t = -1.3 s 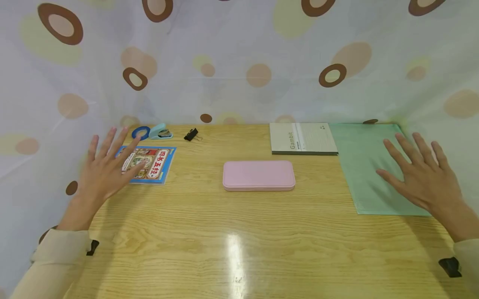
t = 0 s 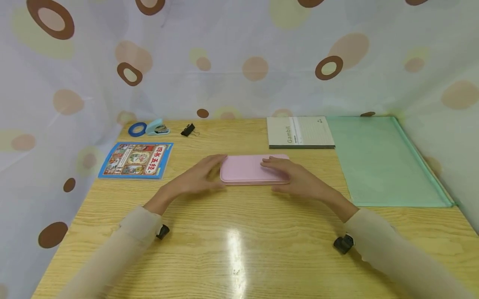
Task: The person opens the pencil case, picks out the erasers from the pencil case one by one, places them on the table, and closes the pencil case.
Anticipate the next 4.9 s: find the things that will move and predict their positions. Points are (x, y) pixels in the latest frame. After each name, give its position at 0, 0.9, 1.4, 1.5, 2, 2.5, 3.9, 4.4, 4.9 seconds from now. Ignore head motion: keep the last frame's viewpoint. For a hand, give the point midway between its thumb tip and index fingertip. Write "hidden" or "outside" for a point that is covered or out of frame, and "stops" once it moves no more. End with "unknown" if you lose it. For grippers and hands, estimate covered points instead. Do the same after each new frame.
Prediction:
left hand: (232, 169) (242, 170) (241, 166) (241, 166) (239, 163) (239, 163) (240, 163) (239, 167) (231, 158)
right hand: (272, 175) (260, 175) (257, 171) (257, 171) (257, 168) (258, 167) (261, 166) (284, 156) (288, 132)

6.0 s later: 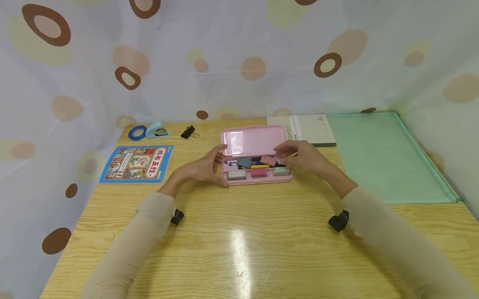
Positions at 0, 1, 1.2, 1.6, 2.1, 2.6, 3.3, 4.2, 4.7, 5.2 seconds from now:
light pink eraser: (269, 160) (290, 146) (303, 146) (305, 154) stops
dark blue eraser: (244, 163) (244, 163) (244, 163) (244, 163) (244, 163) (244, 163) (244, 162) (279, 145) (320, 149) (324, 155)
right hand: (282, 155) (293, 147) (305, 147) (306, 152) (308, 149) (271, 155) (250, 164) (287, 147) (325, 148) (330, 152)

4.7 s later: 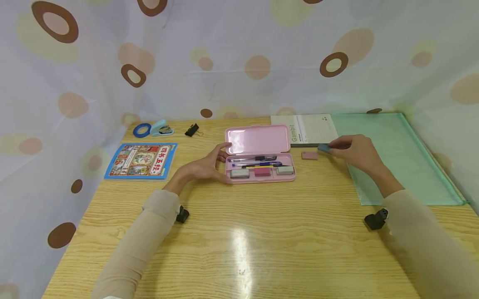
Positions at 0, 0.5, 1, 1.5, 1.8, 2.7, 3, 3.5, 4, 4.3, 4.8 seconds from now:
pale green eraser: (285, 169) (285, 169) (285, 169) (285, 169) (285, 169) (307, 162) stops
right hand: (330, 149) (334, 152) (314, 152) (292, 164) (289, 169) (308, 161) (309, 163) (304, 161) (291, 170) stops

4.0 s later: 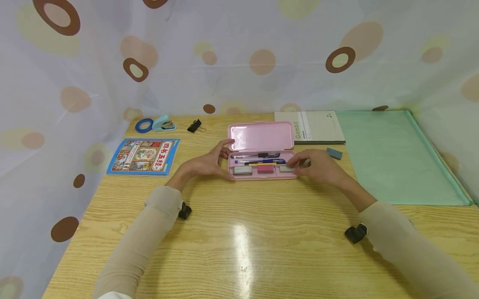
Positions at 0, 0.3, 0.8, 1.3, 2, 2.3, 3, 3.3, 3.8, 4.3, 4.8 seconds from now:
pale grey-green eraser: (286, 169) (286, 170) (286, 172) (286, 173) (300, 160) (318, 158) (331, 163) stops
right hand: (294, 168) (294, 171) (295, 170) (291, 171) (305, 158) (322, 155) (333, 159) (332, 157) (311, 157) (277, 165) (272, 166)

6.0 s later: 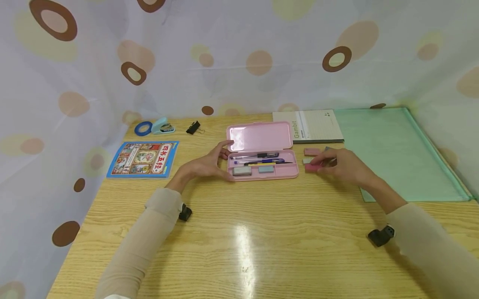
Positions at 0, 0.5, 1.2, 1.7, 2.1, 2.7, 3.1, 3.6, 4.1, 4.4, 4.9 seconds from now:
light blue eraser: (266, 169) (266, 169) (266, 169) (265, 173) (265, 173) (274, 166) (309, 161) (330, 169) stops
right hand: (317, 167) (310, 165) (274, 175) (274, 174) (271, 172) (281, 164) (312, 159) (333, 166) (331, 159) (310, 158) (264, 167)

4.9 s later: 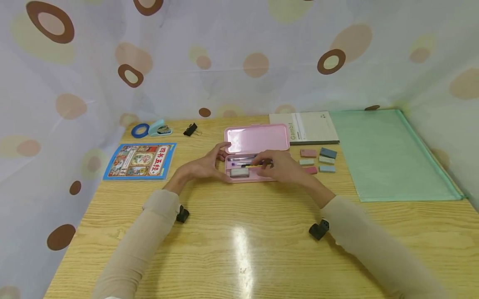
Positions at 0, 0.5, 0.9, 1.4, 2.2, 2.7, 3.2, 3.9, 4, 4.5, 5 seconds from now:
white eraser: (239, 172) (239, 171) (247, 168) (282, 164) (313, 179) stops
right hand: (261, 168) (247, 171) (253, 169) (289, 165) (319, 178) (318, 177) (295, 168) (247, 177) (248, 178) (249, 173) (251, 170)

